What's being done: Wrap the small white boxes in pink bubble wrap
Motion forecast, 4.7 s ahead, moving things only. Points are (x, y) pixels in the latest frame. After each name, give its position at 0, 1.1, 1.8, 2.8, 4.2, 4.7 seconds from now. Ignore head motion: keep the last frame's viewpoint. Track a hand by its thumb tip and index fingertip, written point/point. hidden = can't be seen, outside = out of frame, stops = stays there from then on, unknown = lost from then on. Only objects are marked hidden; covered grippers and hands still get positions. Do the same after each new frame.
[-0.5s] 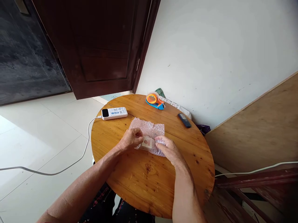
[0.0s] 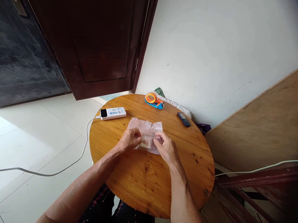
left hand: (139, 139)/(139, 140) (131, 140)/(126, 138) (129, 139)/(125, 134) (140, 144)/(143, 149) (145, 145)/(147, 132) (145, 147)/(147, 132)
right hand: (155, 138)/(154, 136) (139, 143)/(138, 139) (139, 143)/(138, 139) (149, 143)/(146, 129) (151, 142)/(148, 131) (158, 135)/(159, 131)

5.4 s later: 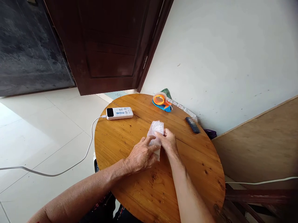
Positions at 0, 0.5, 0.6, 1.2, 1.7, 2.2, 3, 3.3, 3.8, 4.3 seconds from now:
pink bubble wrap sheet: (156, 138) (158, 137) (159, 137) (157, 140) (155, 151) (154, 151) (154, 150) (155, 150) (156, 150) (157, 150)
left hand: (154, 155)/(160, 149) (151, 155)/(160, 148) (151, 154)/(159, 147) (151, 152)/(156, 147) (154, 152)/(156, 140) (152, 151)/(152, 143) (151, 146)/(148, 148) (153, 149)/(153, 148) (153, 154)/(154, 136) (154, 153)/(155, 134)
right hand: (155, 132)/(158, 133) (158, 131)/(159, 129) (158, 133)/(159, 132) (158, 140)/(158, 139) (156, 152)/(154, 151) (155, 155)/(152, 145) (151, 157)/(152, 141) (153, 149)/(152, 142) (163, 139)/(163, 135) (166, 139)/(168, 134)

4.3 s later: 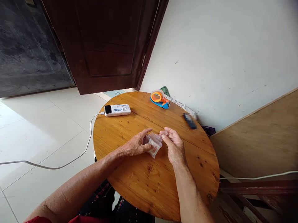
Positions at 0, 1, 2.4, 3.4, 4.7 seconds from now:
pink bubble wrap sheet: (154, 144) (153, 143) (153, 141) (153, 142) (152, 150)
left hand: (150, 147)/(151, 130) (152, 140)/(152, 130) (153, 140)/(152, 131) (148, 138)/(147, 126) (153, 140)/(154, 136)
right hand: (162, 134)/(164, 129) (159, 138)/(156, 135) (157, 143)/(157, 132) (158, 144)/(156, 137) (164, 137)/(167, 131)

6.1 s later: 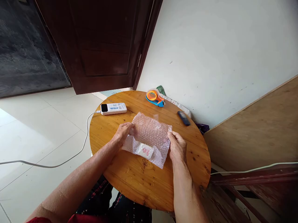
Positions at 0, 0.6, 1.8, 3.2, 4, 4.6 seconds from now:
pink bubble wrap sheet: (148, 139) (147, 141) (145, 154) (144, 146) stops
small white box with red logo: (145, 151) (146, 147) (154, 146) (186, 153) (186, 153) (148, 141)
left hand: (136, 123)/(133, 129) (134, 124)/(135, 122) (144, 174)/(144, 140) (152, 185)/(153, 163) (153, 187)/(152, 164) (142, 161)/(141, 161)
right hand: (167, 131)/(167, 132) (171, 131)/(170, 129) (154, 149)/(156, 138) (156, 140)/(152, 133) (184, 151)/(193, 141) (149, 146)/(150, 134)

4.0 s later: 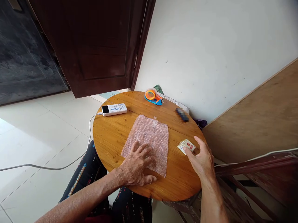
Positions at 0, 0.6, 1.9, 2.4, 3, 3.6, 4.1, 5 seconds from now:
pink bubble wrap sheet: (147, 144) (145, 143) (151, 134) (150, 134) (149, 137) (150, 137) (148, 134) (150, 133)
small white box with red logo: (186, 147) (150, 138) (152, 141) (152, 141) (152, 141) (152, 141) hidden hidden
left hand: (157, 181)/(155, 160) (146, 157)/(145, 158) (144, 137)/(145, 139) (147, 139)/(147, 140) (144, 141)/(146, 140) (146, 139)/(148, 136) (139, 136)/(141, 131) (139, 138)/(140, 137)
right hand: (184, 145)/(192, 136) (151, 143)/(151, 131) (164, 145)/(159, 131) (157, 140)/(157, 143) (156, 142)/(158, 146) (162, 141)/(161, 139) (150, 147)/(145, 142) (147, 146)/(144, 145)

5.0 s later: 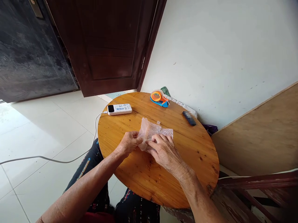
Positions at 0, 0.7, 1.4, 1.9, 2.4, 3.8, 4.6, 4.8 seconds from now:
pink bubble wrap sheet: (154, 134) (161, 141) (159, 141) (155, 137) (154, 137) (159, 138) (155, 155) (157, 151)
left hand: (142, 139)/(144, 138) (150, 146)/(151, 151) (154, 150)/(153, 148) (158, 149)/(155, 148) (154, 149)/(155, 139) (155, 153)/(160, 145) (147, 154)/(157, 147) (151, 151)/(156, 146)
right hand: (150, 148)/(147, 147) (173, 152)/(176, 145) (163, 146)/(168, 137) (160, 142)/(160, 135) (160, 153)/(156, 136) (159, 137)/(159, 135) (159, 157)/(154, 149) (159, 152)/(156, 147)

